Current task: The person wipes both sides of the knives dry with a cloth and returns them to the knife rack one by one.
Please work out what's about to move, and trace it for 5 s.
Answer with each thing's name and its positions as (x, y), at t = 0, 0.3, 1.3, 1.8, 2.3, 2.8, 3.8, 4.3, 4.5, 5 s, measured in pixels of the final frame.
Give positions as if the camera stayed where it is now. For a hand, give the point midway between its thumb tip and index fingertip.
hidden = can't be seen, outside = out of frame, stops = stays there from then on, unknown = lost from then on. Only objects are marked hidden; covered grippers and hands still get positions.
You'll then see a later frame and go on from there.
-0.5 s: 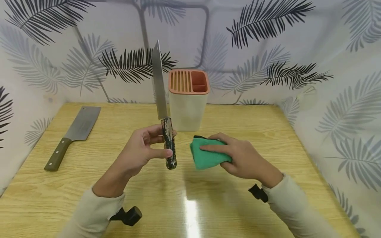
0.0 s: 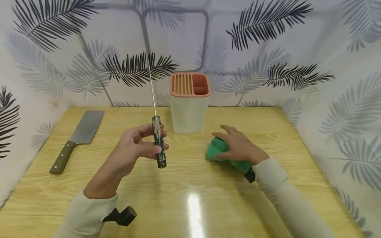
knife with dark patterned handle: (157, 120) (160, 116) (166, 97) (165, 88) (168, 80) (169, 62) (173, 58) (174, 60) (174, 61) (173, 65)
left hand: (167, 136) (169, 131) (170, 112) (167, 98) (169, 79) (174, 64) (180, 49) (180, 51) (181, 52) (181, 55)
right hand: (213, 140) (203, 100) (199, 97) (198, 97) (198, 97) (199, 94) stops

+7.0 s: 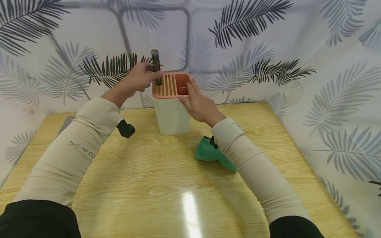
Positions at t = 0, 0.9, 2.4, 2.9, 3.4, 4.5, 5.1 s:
cleaver with olive-brown handle: (66, 124) (66, 124) hidden hidden (66, 136) (83, 107) (102, 114)
green cloth: (215, 153) (215, 153) (205, 152) (205, 152) (206, 152) (206, 151) (212, 137)
left hand: (162, 72) (127, 88) unknown
right hand: (186, 92) (185, 94) (208, 150) (210, 149) (210, 149) (210, 147) (207, 128)

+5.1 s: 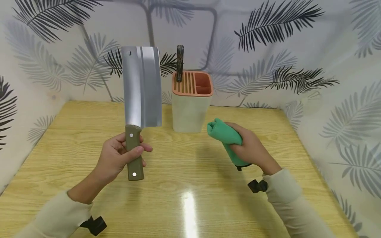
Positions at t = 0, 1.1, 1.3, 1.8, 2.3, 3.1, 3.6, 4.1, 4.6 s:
cleaver with olive-brown handle: (141, 108) (190, 91) (188, 132) (188, 95) (192, 133) (191, 136) (191, 138) (195, 137) (195, 138)
green cloth: (229, 139) (193, 123) (193, 110) (191, 125) (199, 112) (196, 116) (196, 119) (199, 115) (198, 117)
left hand: (149, 142) (189, 154) (190, 158) (188, 154) (190, 157) (193, 157) (194, 159) (195, 160) (196, 162)
right hand: (224, 130) (194, 120) (196, 110) (194, 119) (205, 110) (204, 115) (206, 116) (208, 117) (209, 116)

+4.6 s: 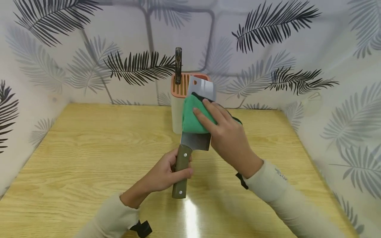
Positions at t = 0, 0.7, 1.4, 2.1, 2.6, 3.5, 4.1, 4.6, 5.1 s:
cleaver with olive-brown handle: (193, 139) (182, 104) (173, 107) (196, 98) (192, 144) (204, 144) (207, 139) (196, 142) (194, 146)
green cloth: (196, 117) (181, 134) (183, 138) (191, 129) (191, 118) (205, 110) (214, 103) (210, 123) (205, 126)
left hand: (194, 162) (187, 148) (188, 146) (201, 165) (202, 164) (205, 173) (204, 168) (196, 151) (199, 152)
right hand: (207, 116) (191, 133) (188, 133) (198, 123) (193, 119) (206, 112) (216, 104) (212, 120) (210, 122)

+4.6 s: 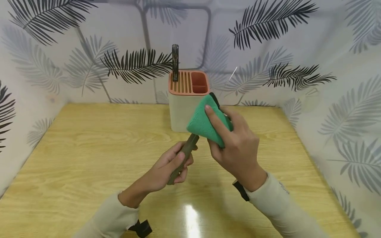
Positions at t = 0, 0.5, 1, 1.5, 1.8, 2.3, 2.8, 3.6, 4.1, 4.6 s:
cleaver with olive-brown handle: (193, 139) (191, 144) (203, 133) (187, 121) (192, 125) (171, 115) (168, 116) (175, 117) (196, 130) (195, 134)
green cloth: (207, 121) (202, 124) (230, 88) (203, 126) (209, 108) (190, 118) (183, 121) (187, 127) (205, 86) (191, 97)
left hand: (193, 149) (196, 149) (202, 166) (200, 154) (203, 155) (195, 153) (193, 151) (197, 155) (203, 166) (204, 162)
right hand: (208, 117) (206, 119) (229, 92) (207, 125) (211, 110) (196, 115) (191, 118) (194, 124) (209, 93) (192, 100)

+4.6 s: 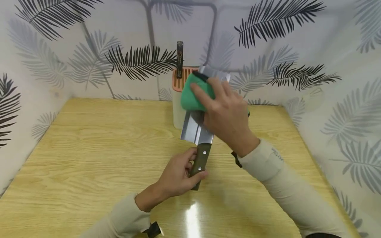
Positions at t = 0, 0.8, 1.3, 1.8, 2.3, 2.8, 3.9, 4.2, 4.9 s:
cleaver with olive-brown handle: (199, 132) (191, 125) (207, 91) (205, 105) (208, 100) (203, 106) (194, 106) (192, 104) (186, 98)
green cloth: (196, 95) (187, 100) (191, 119) (191, 146) (197, 140) (191, 187) (217, 164) (223, 170) (235, 184)
left hand: (207, 160) (203, 151) (202, 150) (199, 152) (200, 145) (203, 137) (200, 130) (197, 126) (190, 116)
right hand: (197, 98) (186, 99) (190, 121) (193, 144) (198, 140) (194, 182) (217, 162) unknown

